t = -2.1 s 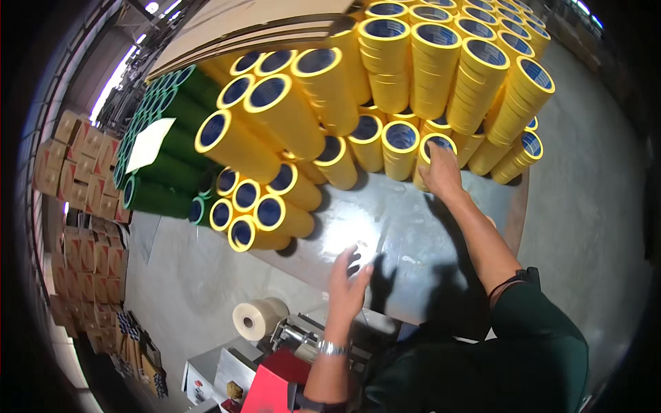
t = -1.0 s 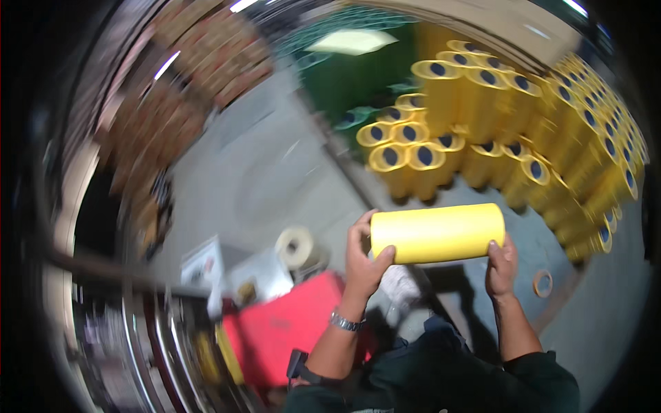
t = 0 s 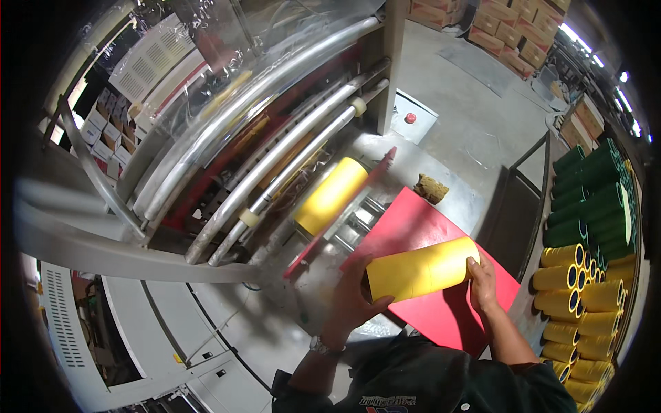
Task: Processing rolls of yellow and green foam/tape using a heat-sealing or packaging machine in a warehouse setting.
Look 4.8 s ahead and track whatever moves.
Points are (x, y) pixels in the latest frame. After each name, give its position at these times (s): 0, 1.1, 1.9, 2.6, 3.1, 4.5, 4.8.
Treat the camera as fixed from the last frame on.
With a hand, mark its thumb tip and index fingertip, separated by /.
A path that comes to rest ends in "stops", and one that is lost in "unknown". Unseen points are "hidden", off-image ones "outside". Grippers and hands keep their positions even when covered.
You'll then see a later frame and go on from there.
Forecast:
stack of yellow tape rolls: (422, 269) (375, 193) (362, 207) hidden hidden (416, 259) (416, 259)
stack of yellow tape rolls: (602, 324) (602, 324) (602, 324) (602, 324) (602, 326) (442, 292) (447, 291)
left hand: (387, 297)/(370, 257) (343, 256)/(314, 220) (323, 241)/(295, 222) (560, 312)/(572, 289) (582, 322)/(586, 307) (383, 268)/(378, 262) (390, 271)/(387, 264)
right hand: (469, 259)/(461, 253) (405, 183)/(402, 168) (414, 196)/(418, 171) (601, 324)/(614, 325) (603, 325)/(605, 327) (474, 295)/(469, 289) (480, 294)/(475, 288)

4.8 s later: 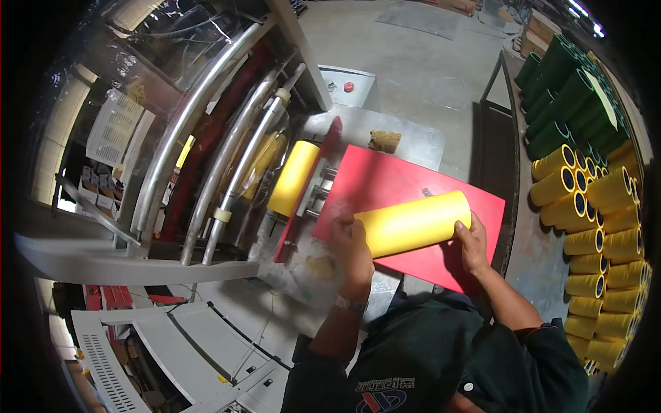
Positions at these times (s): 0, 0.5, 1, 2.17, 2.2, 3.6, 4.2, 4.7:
stack of yellow tape rolls: (412, 224) (412, 223) (413, 217) (311, 183) (316, 180) (301, 179) stops
stack of yellow tape rolls: (564, 211) (564, 211) (564, 211) (564, 211) (564, 211) (554, 254) (486, 217) (427, 225)
left hand: (357, 223)/(352, 218) (376, 252)/(354, 218) (388, 258)/(369, 218) (299, 206)/(283, 195) (306, 201)/(291, 189) (543, 225)/(539, 226) (446, 208)/(434, 189) (395, 253)/(371, 212)
right hand: (458, 220)/(453, 216) (458, 217)/(451, 213) (456, 197)/(456, 187) (441, 167)/(444, 145) (465, 172)/(470, 151) (560, 276)/(562, 274) (512, 238)/(510, 228) (469, 221)/(464, 213)

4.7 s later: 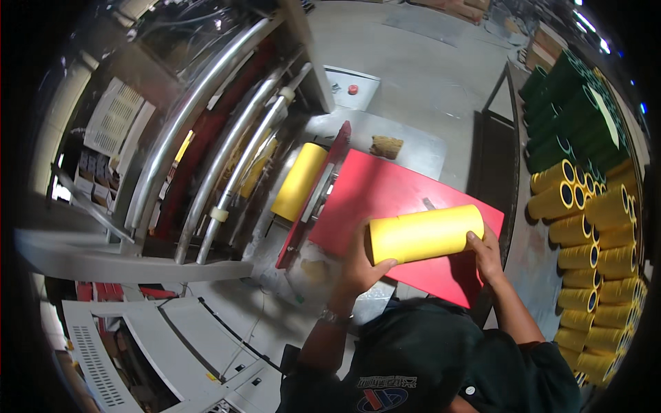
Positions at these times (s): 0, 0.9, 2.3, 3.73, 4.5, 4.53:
stack of yellow tape rolls: (426, 234) (382, 209) (336, 182) hidden (320, 184) (320, 184)
stack of yellow tape rolls: (605, 208) (605, 208) (605, 208) (617, 235) (444, 229) (438, 233)
left hand: (392, 261)/(370, 219) (368, 252)/(339, 220) (366, 195)/(356, 169) (592, 200)/(592, 193) (398, 255)/(376, 215) (397, 258)/(375, 218)
right hand: (468, 233)/(463, 224) (420, 180)/(419, 166) (508, 198)/(520, 179) (605, 253)/(611, 254) (475, 227)/(466, 223) (474, 228)/(466, 223)

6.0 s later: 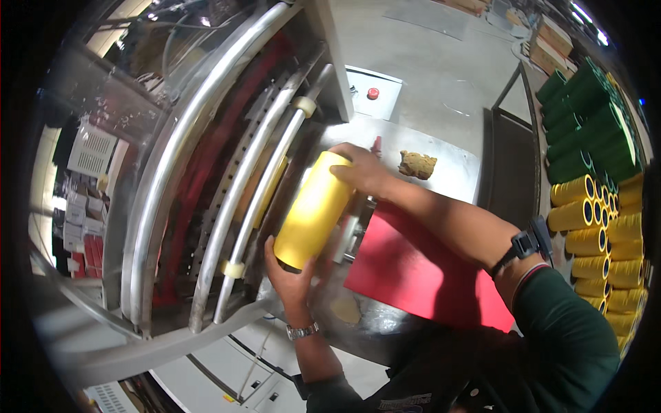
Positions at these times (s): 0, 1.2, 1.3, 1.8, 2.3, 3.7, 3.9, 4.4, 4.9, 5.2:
stack of yellow tape rolls: (313, 210) (285, 194) (285, 194) (285, 194) (285, 194) (285, 194) (285, 194) (285, 194) hidden hidden
stack of yellow tape rolls: (627, 272) (627, 272) (627, 272) (628, 271) (620, 286) (457, 278) (459, 278) (455, 271) (345, 227) (325, 218)
left hand: (311, 257)/(272, 239) (523, 230)/(532, 199) (563, 242)/(573, 215) (608, 270)/(609, 253) (610, 270)/(611, 264) (417, 311)/(394, 276) (419, 308)/(398, 273) (423, 309)/(398, 273) (338, 277)/(296, 255) (330, 264)/(297, 245)
right hand: (332, 170)/(331, 156) (571, 268)/(584, 255) (590, 276)/(604, 268) (632, 267)/(634, 268) (622, 296)/(625, 298) (500, 268)/(491, 257) (503, 267)/(494, 255) (499, 252)/(490, 238) (377, 190)/(372, 166) (341, 188)/(341, 171)

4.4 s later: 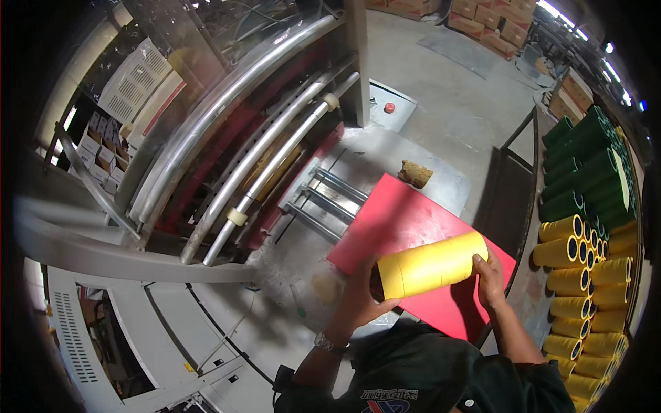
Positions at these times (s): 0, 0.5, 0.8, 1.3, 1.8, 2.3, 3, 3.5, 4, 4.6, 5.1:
stack of yellow tape rolls: (432, 265) (341, 205) (325, 200) stops
stack of yellow tape rolls: (572, 279) (572, 279) (572, 279) (572, 279) (572, 279) (572, 283) (558, 312) (510, 266) (434, 279) (436, 273) (407, 245)
left hand: (396, 296)/(379, 254) (325, 251)/(293, 222) (320, 242)/(294, 219) (304, 233)/(290, 215) (519, 253)/(528, 226) (560, 274)/(551, 268) (555, 287)/(551, 281) (485, 266)/(475, 232) (400, 293)/(383, 261) (402, 289)/(385, 258) (381, 288)/(357, 249)
right hand: (475, 256)/(469, 244) (375, 180)/(374, 160) (344, 178)/(348, 165) (431, 201)/(436, 176) (553, 281)/(567, 273) (567, 286)/(570, 286) (558, 337)/(560, 334) (539, 289)/(534, 277) (476, 278)/(468, 270) (478, 267)/(470, 258) (448, 228)/(450, 205)

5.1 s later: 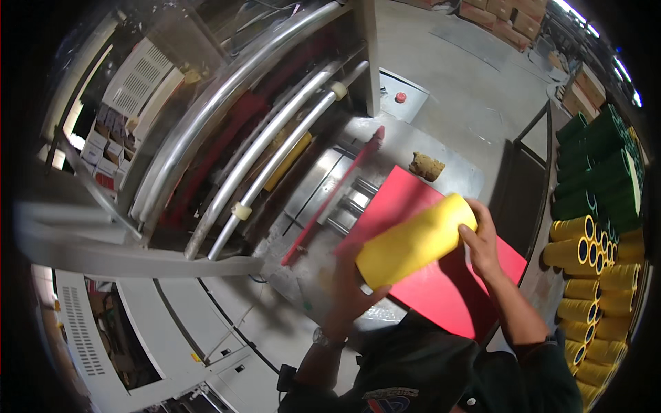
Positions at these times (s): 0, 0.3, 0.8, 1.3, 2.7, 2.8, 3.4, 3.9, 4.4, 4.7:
stack of yellow tape rolls: (416, 242) (337, 194) (341, 196) (332, 184) stops
stack of yellow tape rolls: (566, 254) (566, 254) (566, 254) (566, 254) (585, 246) (584, 245) (448, 284) (462, 267) (440, 231) (359, 195)
left hand: (389, 285)/(364, 245) (327, 240)/(294, 216) (330, 232)/(308, 215) (396, 213)/(387, 184) (561, 210)/(556, 202) (556, 204)/(550, 194) (430, 301)/(406, 268) (437, 289)/(413, 254) (423, 276)/(403, 232) (348, 244)/(322, 205)
right hand: (459, 225)/(462, 202) (367, 169)/(366, 148) (371, 179)/(372, 167) (531, 236)/(546, 220) (584, 284)/(588, 279) (584, 282)/(588, 276) (459, 327)/(468, 318) (472, 307)/(484, 296) (468, 231)/(464, 192) (392, 161)/(383, 135)

